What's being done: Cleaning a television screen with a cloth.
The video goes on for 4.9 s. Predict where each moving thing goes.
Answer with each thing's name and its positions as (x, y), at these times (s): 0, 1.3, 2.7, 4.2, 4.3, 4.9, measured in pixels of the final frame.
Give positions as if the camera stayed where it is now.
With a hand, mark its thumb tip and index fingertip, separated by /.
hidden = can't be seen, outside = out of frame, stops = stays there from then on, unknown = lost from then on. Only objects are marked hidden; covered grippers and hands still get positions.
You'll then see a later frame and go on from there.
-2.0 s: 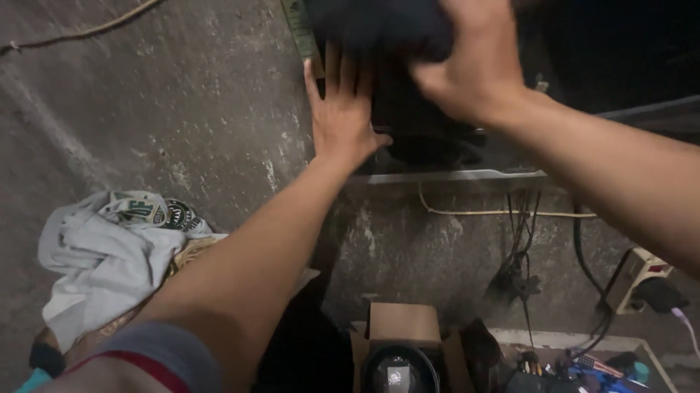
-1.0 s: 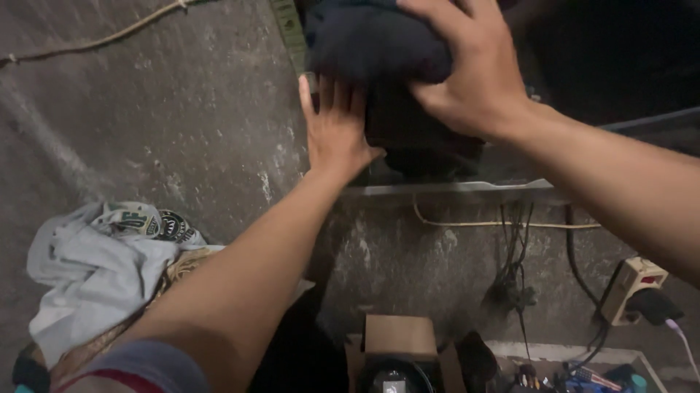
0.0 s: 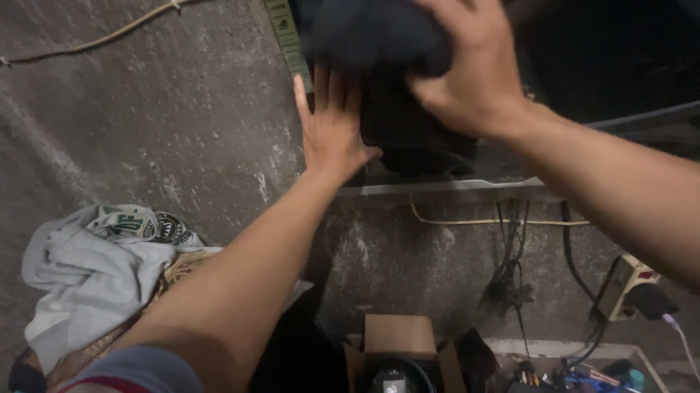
dark navy cloth: (374, 31) (371, 41) (401, 14) (376, 45) (376, 28) (354, 27)
left hand: (378, 152)/(358, 69) (375, 156)/(354, 74) (377, 155)/(350, 57) (376, 152)/(354, 73) (374, 153)/(347, 71) (378, 153)/(354, 75)
right hand: (414, 69)/(411, 6) (419, 91)/(402, 25) (432, 47)/outside (425, 84)/(411, 17) (425, 71)/(412, 5) (397, 73)/(385, 4)

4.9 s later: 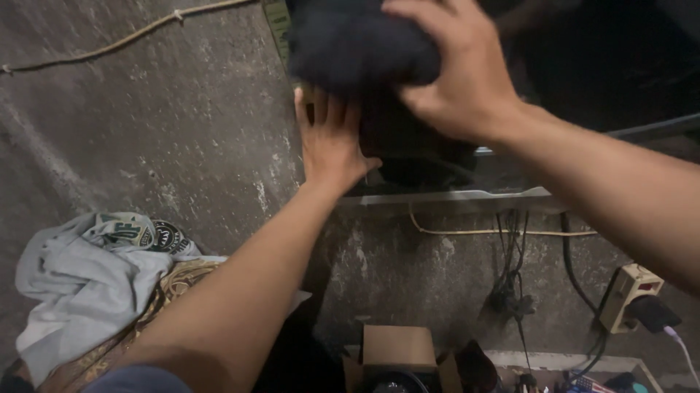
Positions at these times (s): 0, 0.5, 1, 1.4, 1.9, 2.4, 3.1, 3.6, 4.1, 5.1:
dark navy cloth: (361, 42) (365, 34) (369, 38) (372, 35) (367, 55) (372, 27) (378, 22) (383, 57) (380, 26) (390, 48)
left hand: (379, 164)/(357, 86) (378, 164)/(356, 84) (377, 167)/(356, 85) (376, 165)/(353, 79) (375, 165)/(359, 83) (376, 165)/(351, 74) (376, 159)/(355, 79) (370, 155)/(353, 65) (370, 151)/(349, 67) (383, 154)/(364, 72)
right hand: (401, 86)/(392, 20) (410, 64)/outside (413, 83)/(401, 17) (415, 72)/(411, 9) (414, 88)/(401, 18) (413, 66)/(413, 1) (421, 83)/(410, 8) (432, 96)/(404, 28) (424, 82)/(403, 7) (433, 108)/(416, 41)

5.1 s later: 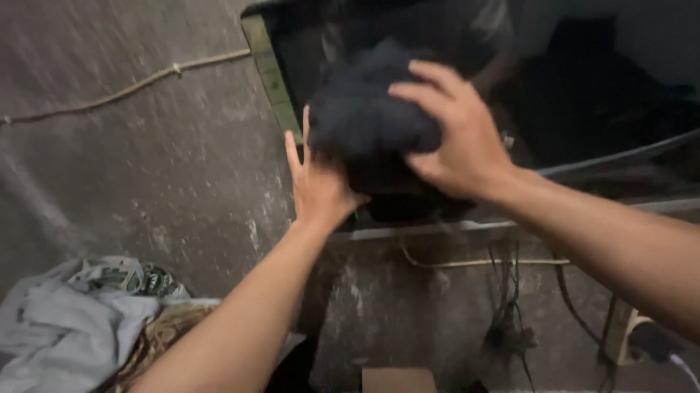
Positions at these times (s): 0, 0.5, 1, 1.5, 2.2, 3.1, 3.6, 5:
dark navy cloth: (370, 105) (369, 110) (369, 90) (366, 127) (371, 125) (377, 110) (389, 83) (407, 112)
left hand: (368, 198)/(347, 123) (369, 207)/(350, 139) (364, 207)/(340, 132) (368, 202)/(354, 132) (373, 203)/(360, 131) (374, 207)/(358, 138) (373, 208)/(350, 122) (410, 191)/(370, 113)
right hand: (412, 158)/(393, 100) (405, 148)/(399, 87) (404, 147)/(399, 84) (403, 164)/(391, 109) (409, 173)/(390, 120) (414, 146)/(409, 85) (428, 136)/(427, 75) (447, 153)/(441, 93)

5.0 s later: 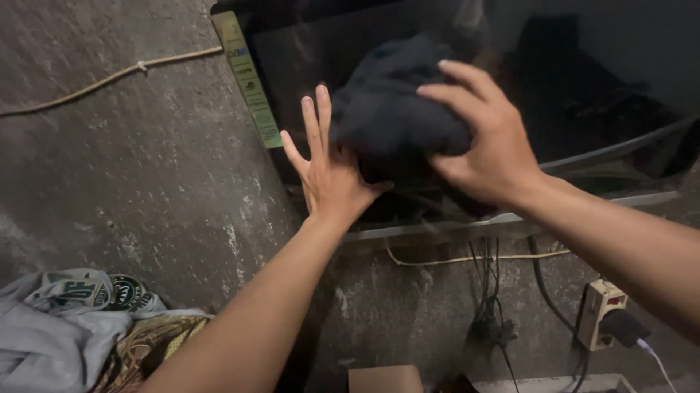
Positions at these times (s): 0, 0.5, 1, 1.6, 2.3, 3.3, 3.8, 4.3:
dark navy cloth: (397, 100) (402, 72) (390, 98) (394, 92) (391, 103) (400, 99) (401, 81) (406, 85)
left hand: (397, 182)/(359, 101) (393, 188)/(343, 97) (399, 184)/(355, 98) (396, 187)/(356, 99) (397, 181)/(360, 96) (399, 185)/(362, 97) (396, 191)/(353, 105) (396, 188)/(353, 97)
right hand: (437, 143)/(433, 82) (441, 125)/(441, 66) (430, 146)/(421, 87) (434, 131)/(436, 73) (428, 152)/(418, 92) (437, 150)/(426, 91) (444, 124)/(449, 63) (446, 146)/(439, 82)

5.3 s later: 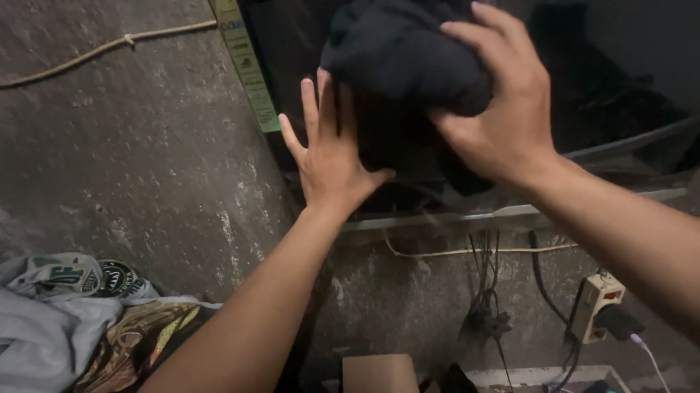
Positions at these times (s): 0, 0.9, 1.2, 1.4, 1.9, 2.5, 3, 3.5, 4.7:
dark navy cloth: (405, 50) (397, 67) (399, 68) (400, 63) (399, 68) (398, 72) (396, 75) (395, 63) (394, 80)
right hand: (439, 103)/(450, 42) (435, 130)/(428, 63) (437, 127)/(433, 60) (444, 106)/(450, 43) (435, 130)/(430, 62) (432, 127)/(429, 63) (433, 115)/(439, 54) (432, 120)/(432, 58) (434, 135)/(426, 69)

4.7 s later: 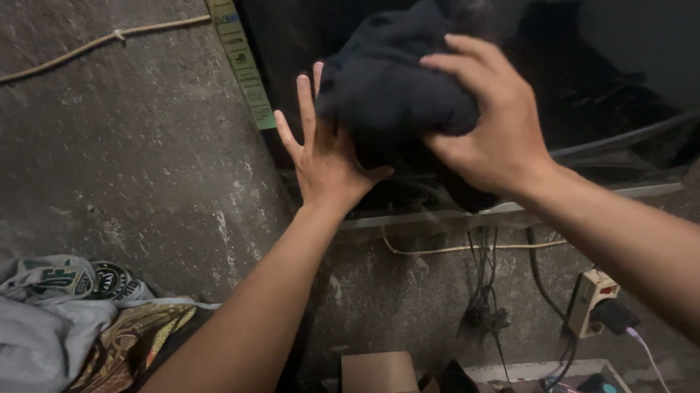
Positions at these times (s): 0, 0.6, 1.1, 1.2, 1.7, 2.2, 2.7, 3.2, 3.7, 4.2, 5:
dark navy cloth: (396, 74) (402, 77) (410, 58) (402, 81) (410, 60) (399, 84) (412, 66) (404, 78) (412, 73) (419, 65) (408, 84)
left hand: (392, 172)/(345, 75) (392, 174)/(353, 82) (392, 173)/(341, 79) (391, 174)/(357, 82) (393, 175)/(340, 78) (393, 174)/(354, 80) (394, 171)/(344, 79) (395, 169)/(359, 79) (399, 169)/(353, 79) (396, 170)/(350, 85) (398, 170)/(360, 81)
right hand: (435, 132)/(428, 64) (437, 123)/(439, 56) (443, 110)/(457, 48) (441, 123)/(449, 62) (441, 107)/(453, 46) (436, 129)/(436, 65) (445, 115)/(458, 53) (440, 138)/(438, 74) (447, 116)/(461, 52) (448, 120)/(456, 60) (443, 123)/(452, 57)

